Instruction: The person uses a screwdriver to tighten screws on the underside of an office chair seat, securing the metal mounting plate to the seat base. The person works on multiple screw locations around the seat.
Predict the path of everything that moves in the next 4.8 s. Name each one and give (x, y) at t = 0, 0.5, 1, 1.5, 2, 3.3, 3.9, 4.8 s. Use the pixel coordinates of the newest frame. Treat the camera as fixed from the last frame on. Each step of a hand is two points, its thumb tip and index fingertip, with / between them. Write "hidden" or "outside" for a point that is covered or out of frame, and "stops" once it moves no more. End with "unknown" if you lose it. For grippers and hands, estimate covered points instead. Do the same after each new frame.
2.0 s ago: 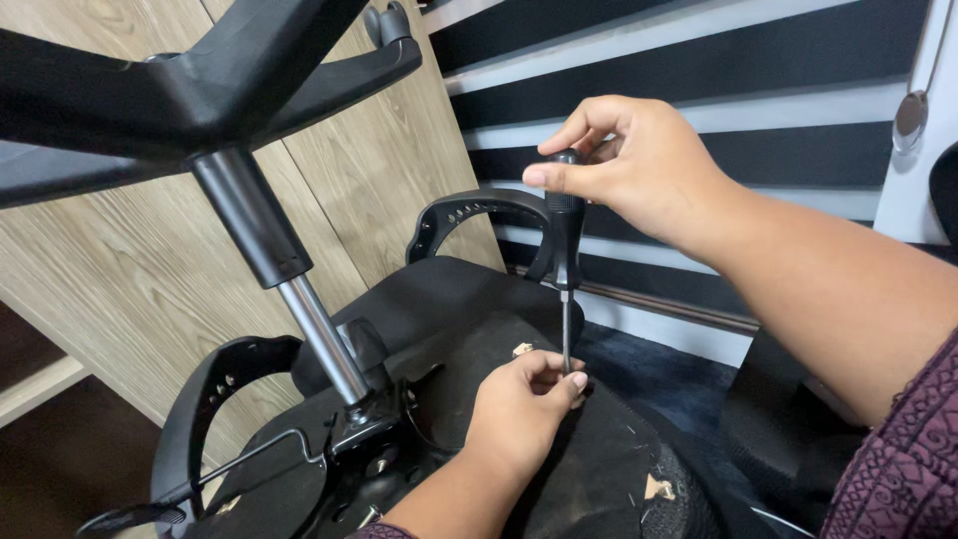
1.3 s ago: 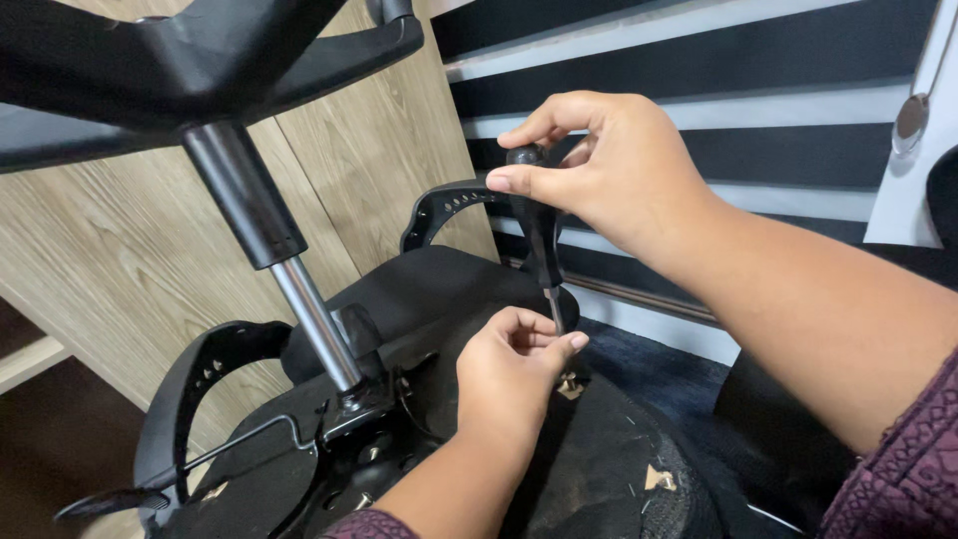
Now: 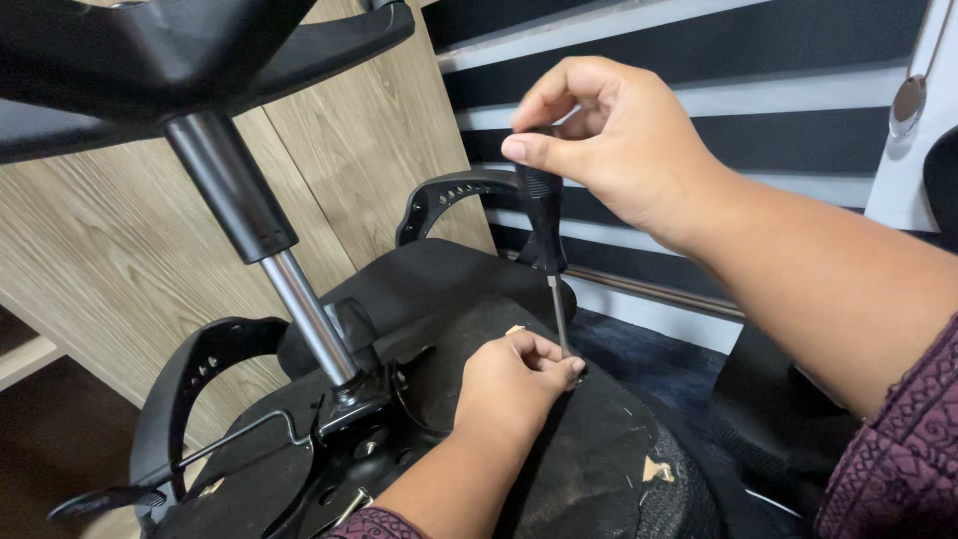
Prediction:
left hand: (580, 371)/(566, 375) (581, 364)/(566, 376) (574, 365)/(562, 370) (574, 361)/(567, 365) (579, 354)/(568, 365) (573, 374)/(574, 364) (576, 362)/(574, 364) (573, 345)/(549, 338)
right hand: (512, 149)/(519, 129) (524, 163)/(530, 139) (525, 135)/(524, 136) (519, 144)/(509, 125) (526, 150)/(505, 133) (518, 130)/(497, 134) (525, 143)/(512, 130) (519, 151)/(506, 148)

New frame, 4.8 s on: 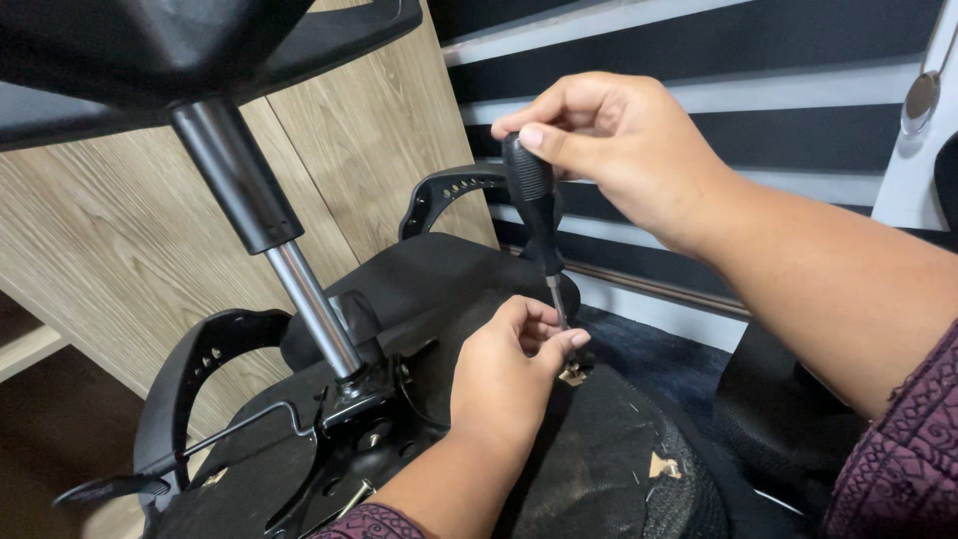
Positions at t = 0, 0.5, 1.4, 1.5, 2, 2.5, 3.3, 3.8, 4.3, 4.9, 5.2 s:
left hand: (580, 338)/(555, 331) (561, 331)/(565, 326) (586, 344)/(581, 323) (592, 362)/(583, 344) (581, 361)/(571, 370) (578, 359)/(574, 364) (587, 364)/(579, 372) (582, 362)/(578, 368) (581, 360)/(582, 363) (586, 359)/(576, 370) (576, 363)/(582, 368)
right hand: (528, 139)/(515, 136) (524, 151)/(504, 129) (514, 156)/(528, 136) (529, 125)/(513, 122) (548, 116)/(538, 126) (523, 138)/(518, 135) (516, 165)/(523, 141) (516, 158)/(531, 141) (512, 158)/(526, 139) (509, 148)/(526, 131) (530, 149)/(519, 134)

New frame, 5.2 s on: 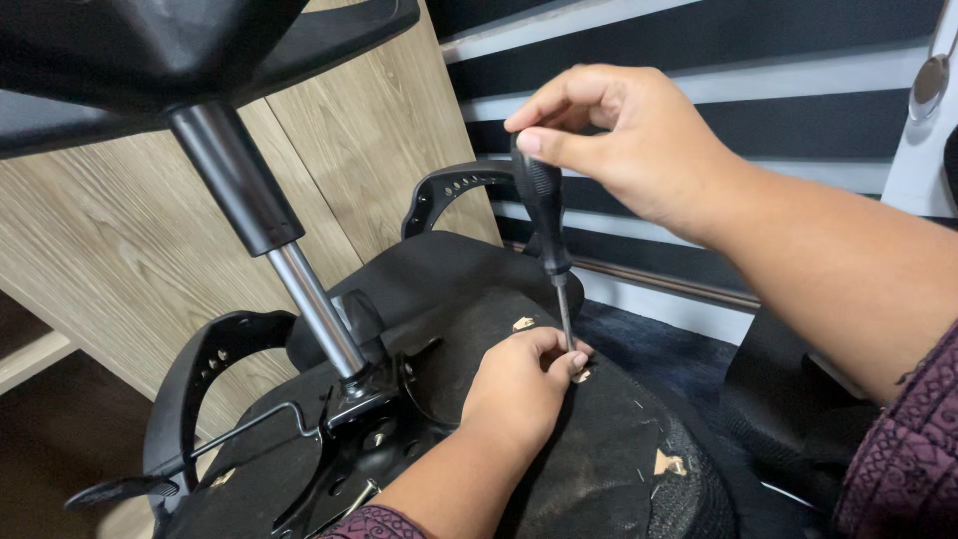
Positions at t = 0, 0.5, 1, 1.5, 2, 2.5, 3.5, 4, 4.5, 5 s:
left hand: (579, 359)/(585, 364) (580, 357)/(564, 362) (579, 358)/(574, 349) (583, 358)/(583, 351) (581, 352)/(567, 354) (590, 364)/(575, 357) (585, 371)/(574, 365) (583, 372)/(574, 363) (583, 367)/(574, 367) (592, 364)/(579, 371)
right hand: (528, 145)/(517, 130) (531, 139)/(514, 134) (518, 136)/(499, 130) (521, 147)/(537, 129) (518, 166)/(532, 138) (503, 168)/(525, 136) (510, 148)/(502, 146) (519, 167)/(533, 151) (525, 154)/(557, 143) (529, 175)/(543, 150)

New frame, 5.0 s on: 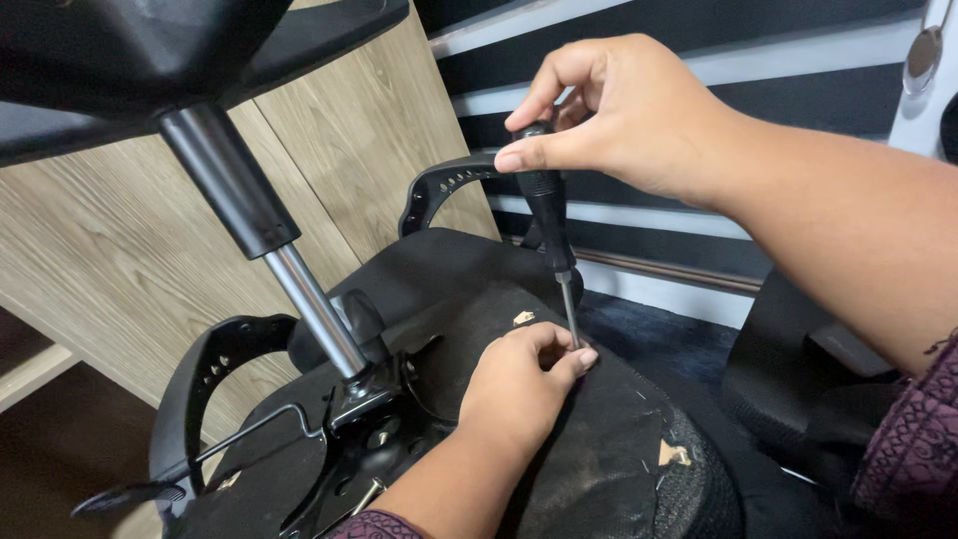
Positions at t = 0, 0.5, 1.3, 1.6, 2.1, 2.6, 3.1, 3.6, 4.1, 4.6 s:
black-handled screwdriver: (555, 237) (562, 234) (543, 239) (534, 246) (543, 247) (536, 245) (543, 240) (543, 241) (530, 251) (507, 265)
right hand: (520, 168)/(533, 142) (524, 144)/(532, 133) (514, 173)/(504, 135) (509, 145)/(483, 144) (509, 126)/(488, 140) (511, 134)/(489, 135) (504, 132)/(503, 133) (499, 165)/(518, 135) (492, 146)/(479, 139) (445, 179)/(430, 169)

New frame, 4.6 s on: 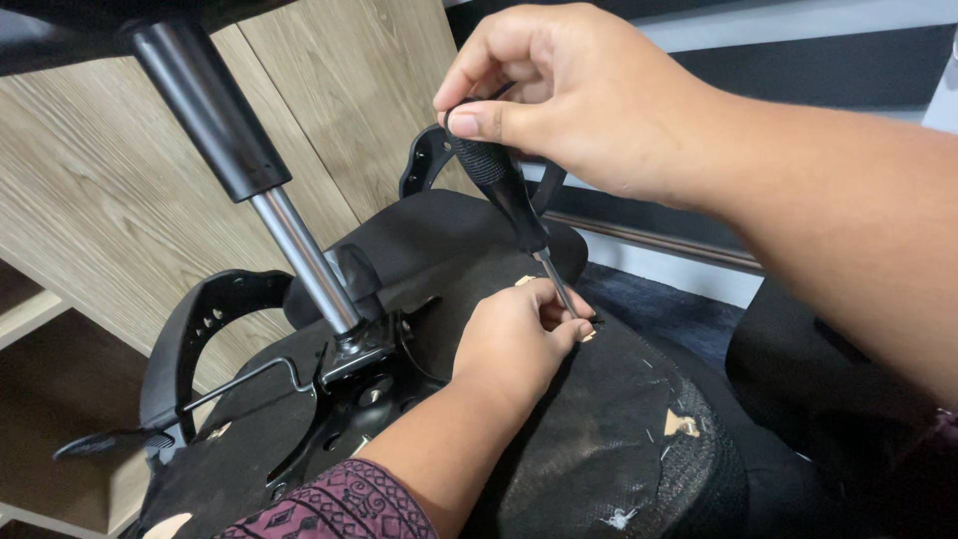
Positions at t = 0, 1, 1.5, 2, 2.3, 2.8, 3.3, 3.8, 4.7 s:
black-handled screwdriver: (521, 220) (529, 207) (529, 212) (522, 211) (530, 203) (533, 207) (528, 215) (540, 203) (538, 210)
right hand: (458, 121)/(441, 111) (483, 100)/(447, 89) (480, 121)/(448, 108) (466, 109)/(435, 92) (487, 97)/(458, 83) (487, 109)/(460, 96) (464, 143)/(469, 109) (501, 106)/(482, 85) (467, 139)/(514, 87)

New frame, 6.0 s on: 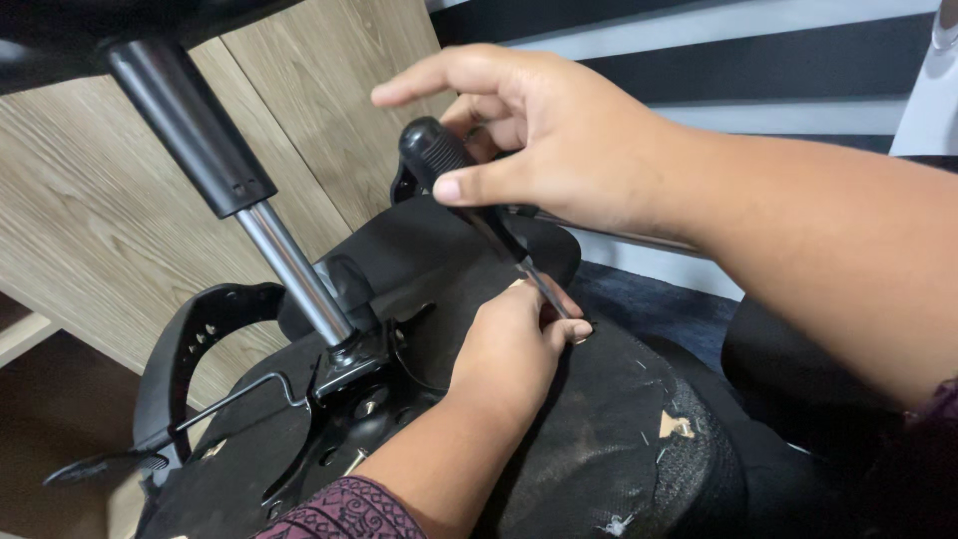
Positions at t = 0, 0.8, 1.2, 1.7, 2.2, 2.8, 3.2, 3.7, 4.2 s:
black-handled screwdriver: (500, 235) (520, 211) (512, 212) (517, 210) (514, 213) stops
right hand: (446, 199)/(380, 108) (481, 144)/(448, 90) (470, 140)/(433, 96) (480, 138)/(442, 91) (468, 142)/(434, 95) (463, 152)/(426, 106) (460, 130)/(426, 105) (446, 136)/(411, 109) (448, 138)/(414, 110)

